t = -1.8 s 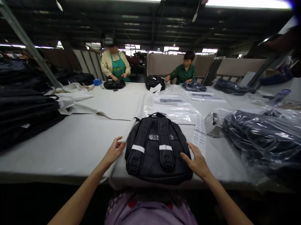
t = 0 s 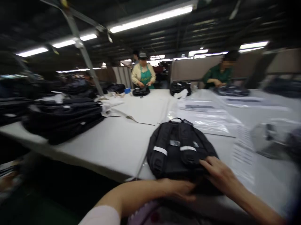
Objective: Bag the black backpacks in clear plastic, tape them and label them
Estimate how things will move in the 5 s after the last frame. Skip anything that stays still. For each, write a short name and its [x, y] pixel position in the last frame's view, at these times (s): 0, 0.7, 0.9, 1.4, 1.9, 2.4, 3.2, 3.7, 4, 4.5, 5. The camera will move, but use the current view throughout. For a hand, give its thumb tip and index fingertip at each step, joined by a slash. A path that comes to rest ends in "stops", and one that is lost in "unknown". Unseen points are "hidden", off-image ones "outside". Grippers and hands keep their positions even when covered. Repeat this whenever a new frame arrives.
black backpack: [181, 151] [180, 150] [180, 151] [182, 153] [182, 150] [182, 152] [178, 131] [177, 123] [178, 120] [177, 118] [173, 108]
bunch of hang tags: hidden hidden hidden hidden hidden hidden hidden [185, 117] [186, 121] [185, 116] [180, 113]
left hand: [198, 200]/[203, 179] [198, 193]/[205, 180] [198, 195]/[205, 181] [157, 185]/[160, 176] [174, 175]/[178, 162] [175, 190]/[180, 176] unknown
right hand: [211, 173]/[202, 166] [209, 180]/[206, 172] [209, 177]/[206, 173] [212, 190]/[197, 171] [199, 175]/[189, 160] [208, 197]/[197, 177] unknown

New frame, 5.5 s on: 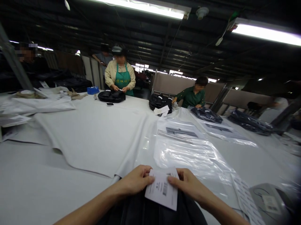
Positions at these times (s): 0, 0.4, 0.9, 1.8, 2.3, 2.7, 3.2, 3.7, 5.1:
black backpack: [150, 211] [150, 211] [150, 211] [150, 211] [171, 194] [170, 195] [159, 204] [159, 208] [168, 189]
clear plastic bag: [186, 162] [186, 162] [186, 162] [186, 162] [186, 162] [186, 162] [186, 162] [186, 162] [180, 157]
bunch of hang tags: [163, 189] [157, 202] [162, 217] [164, 205] [165, 198] stops
left hand: [158, 181]/[157, 181] [158, 176]/[154, 170] outside [145, 170]/[143, 176] unknown
right hand: [169, 176]/[165, 169] [160, 198]/[158, 202] [169, 214]/[169, 217] unknown

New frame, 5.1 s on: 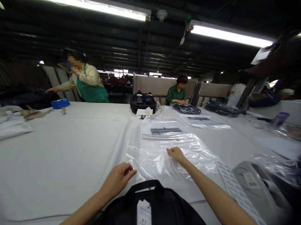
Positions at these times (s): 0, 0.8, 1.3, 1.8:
clear plastic bag: [167, 159] [165, 157] [158, 154] [156, 145]
left hand: [137, 172]/[133, 176] [152, 147]/[151, 149] [124, 149]/[123, 150] unknown
right hand: [166, 148]/[171, 156] [166, 156]/[165, 145] [189, 155]/[191, 159] [191, 151]/[191, 150]

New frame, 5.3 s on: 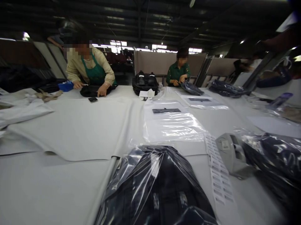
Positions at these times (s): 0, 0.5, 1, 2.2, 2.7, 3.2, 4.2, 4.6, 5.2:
clear plastic bag: hidden [154, 207] outside outside outside outside outside outside outside

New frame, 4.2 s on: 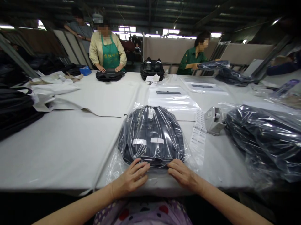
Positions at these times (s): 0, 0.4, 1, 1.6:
left hand: [143, 179]/[148, 178] [132, 172]/[141, 169] [132, 175]/[138, 174] [135, 179]/[137, 179]

